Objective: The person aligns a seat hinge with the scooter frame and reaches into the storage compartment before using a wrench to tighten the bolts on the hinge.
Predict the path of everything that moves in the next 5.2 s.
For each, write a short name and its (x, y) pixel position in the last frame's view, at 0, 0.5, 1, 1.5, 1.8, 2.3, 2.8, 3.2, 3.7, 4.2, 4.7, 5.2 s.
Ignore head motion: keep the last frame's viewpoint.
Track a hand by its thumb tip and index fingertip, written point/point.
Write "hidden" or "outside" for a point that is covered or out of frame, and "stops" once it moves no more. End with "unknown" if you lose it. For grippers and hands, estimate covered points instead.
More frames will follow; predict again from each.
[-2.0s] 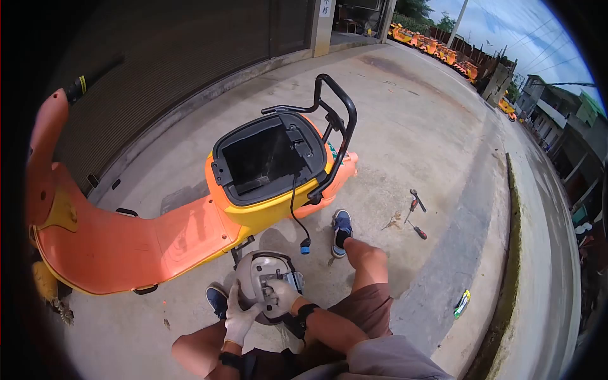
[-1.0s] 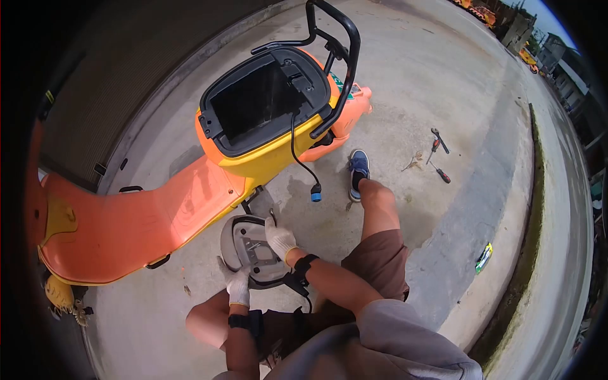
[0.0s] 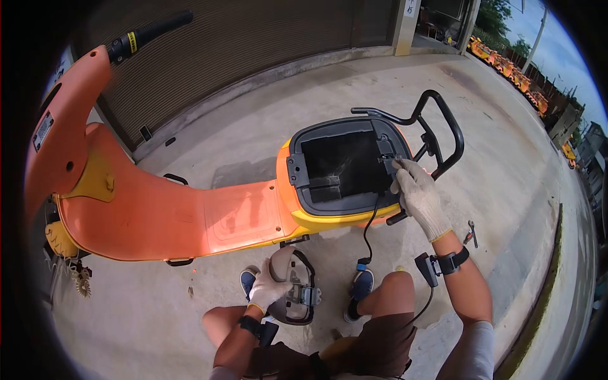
gray scooter seat with metal hinge: (290, 285) (301, 277) (302, 279) (301, 280) (299, 284) (300, 282) (299, 278) (300, 281) (300, 277) (304, 271) (311, 289) (300, 294)
L-shaped metal socket wrench: (397, 176) (400, 172) (324, 162) hidden hidden hidden hidden hidden hidden hidden (391, 317) (349, 330)
left hand: (290, 286)/(263, 259) (307, 277)/(291, 254) (307, 274)/(293, 260) (305, 277)/(293, 255) (306, 272)/(291, 264) (301, 278)/(291, 258) (302, 273)/(292, 257) (301, 276)/(291, 257) (301, 273)/(294, 253) (307, 273)/(296, 241) (309, 286)/(295, 255) (293, 290)/(274, 258)
right hand: (401, 172)/(394, 168) (396, 158)/(388, 154) (331, 161)/(324, 159) (327, 204)/(328, 200) (326, 216)/(325, 211) (333, 220)/(330, 213) (332, 206)/(328, 200) (340, 211)/(335, 206) (334, 213)/(330, 208) (321, 154)/(324, 159) (397, 285)/(389, 286) (351, 302)/(355, 306)

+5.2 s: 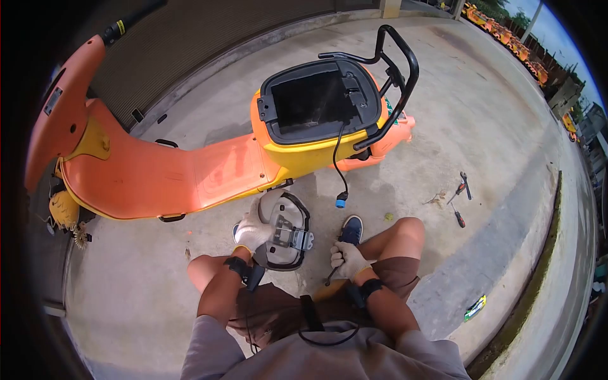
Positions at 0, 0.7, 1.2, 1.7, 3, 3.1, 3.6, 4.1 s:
gray scooter seat with metal hinge: (280, 231) (172, 185) (177, 103) (179, 93) (175, 121) (175, 126) (182, 145) (178, 156)
left hand: (272, 227)/(254, 198) (116, 211)/(102, 181) (121, 91)/(102, 91) (138, 76)/(110, 79) (101, 133)/(106, 126) (100, 139)/(106, 131) (102, 151)/(99, 139) (84, 156)/(81, 152)
right hand: (335, 242)/(338, 246) (250, 197)/(258, 199) (252, 129)/(259, 131) (276, 166)/(270, 171) (295, 279)/(307, 280) (299, 283)/(310, 283) (297, 301)/(308, 299) (284, 270)/(294, 273)

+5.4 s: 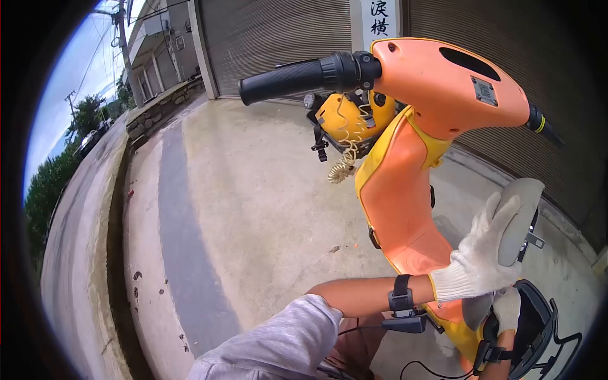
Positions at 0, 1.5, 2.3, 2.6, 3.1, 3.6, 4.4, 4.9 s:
gray scooter seat with metal hinge: (513, 237) (496, 262) (519, 242) (541, 259) (539, 256) (539, 255) (536, 253) (530, 249)
L-shaped metal socket wrench: hidden hidden hidden (510, 332) (511, 331) (520, 325) (533, 317) (530, 321)
left hand: (510, 264)/(512, 198) (490, 272)/(477, 231) (521, 297)/(506, 238) (522, 300)/(514, 243) (523, 302)/(510, 242) (521, 299)/(513, 237) (519, 295)/(509, 235) (511, 292)/(500, 233)
right hand: (495, 291)/(498, 296) (504, 300)/(512, 305) (503, 298)/(509, 303) (529, 303)/(526, 298) (522, 292)/(517, 292) (524, 287)/(519, 286) (512, 295)/(511, 292) (510, 294)/(509, 292)

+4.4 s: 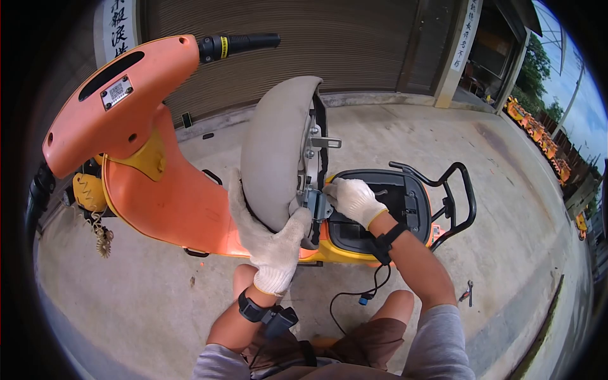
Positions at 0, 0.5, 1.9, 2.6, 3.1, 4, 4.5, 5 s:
L-shaped metal socket wrench: (378, 194) (379, 199) (367, 204) (368, 197) (379, 199) stops
left hand: (300, 213)/(235, 174) (287, 218)/(224, 182) (298, 213)/(248, 177) (289, 222)/(239, 182) (287, 218)/(224, 186) (283, 221)/(223, 186) (287, 220)/(224, 188) (282, 222)/(221, 190)
right hand: (333, 198)/(331, 195) (330, 198)/(330, 196) (328, 207)/(330, 201) (327, 203)/(328, 200) (320, 194)/(332, 195) (327, 196)/(334, 197) (329, 198)/(333, 199) (332, 198)/(333, 197)

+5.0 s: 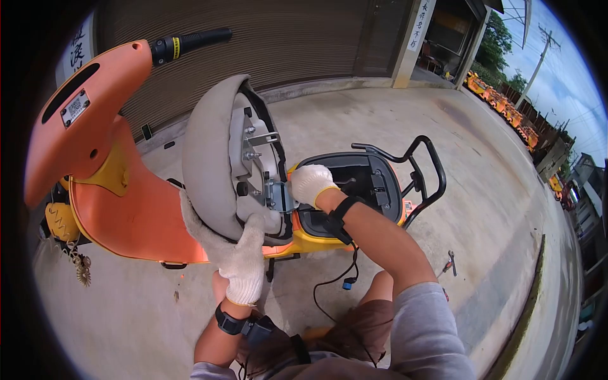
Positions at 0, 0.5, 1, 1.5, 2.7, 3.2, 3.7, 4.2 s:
gray scooter seat with metal hinge: (236, 161) (237, 162) (231, 164) (231, 164) (256, 153) stops
L-shaped metal socket wrench: (344, 183) (325, 222) (316, 285) (279, 295) (218, 194) (218, 200) stops
left hand: (250, 217)/(185, 194) (252, 231)/(185, 201) (314, 297)/(313, 298) (284, 302)/(288, 298) (270, 210)/(202, 159) (277, 209)/(210, 158) (280, 207)/(213, 160) (281, 205)/(215, 163)
right hand: (297, 187)/(299, 186) (314, 171)/(305, 180) (326, 258)/(317, 262) (324, 281)/(316, 279) (300, 202)/(298, 200) (298, 201)/(300, 197) (300, 206)/(301, 200) (300, 206)/(300, 203)

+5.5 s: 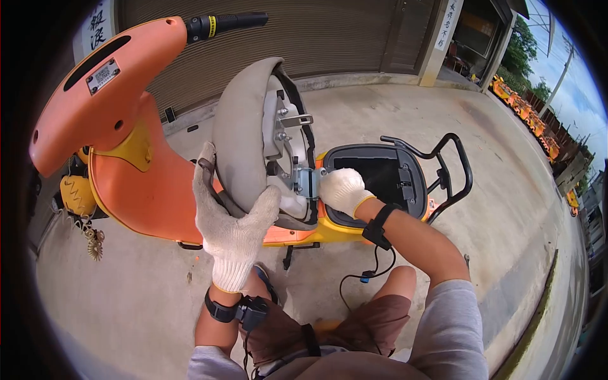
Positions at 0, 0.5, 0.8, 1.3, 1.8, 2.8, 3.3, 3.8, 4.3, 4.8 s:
L-shaped metal socket wrench: (210, 185) (218, 187) (219, 187) (232, 258) (308, 262) (334, 170) (332, 177) (323, 184) (335, 167) (329, 187)
left hand: (271, 188)/(211, 153) (270, 190)/(210, 148) (270, 190)/(210, 146) (259, 253)/(241, 233) (314, 261)/(327, 254) (310, 245)/(314, 245) stops
right hand: (327, 192)/(331, 191) (323, 188)/(332, 189) (325, 188)/(330, 187) (326, 190)/(332, 189) (321, 274)/(320, 272) (338, 165)/(347, 170) (334, 175)/(346, 190) (326, 181)/(319, 186) (337, 164)/(353, 168) (331, 185)/(329, 201)

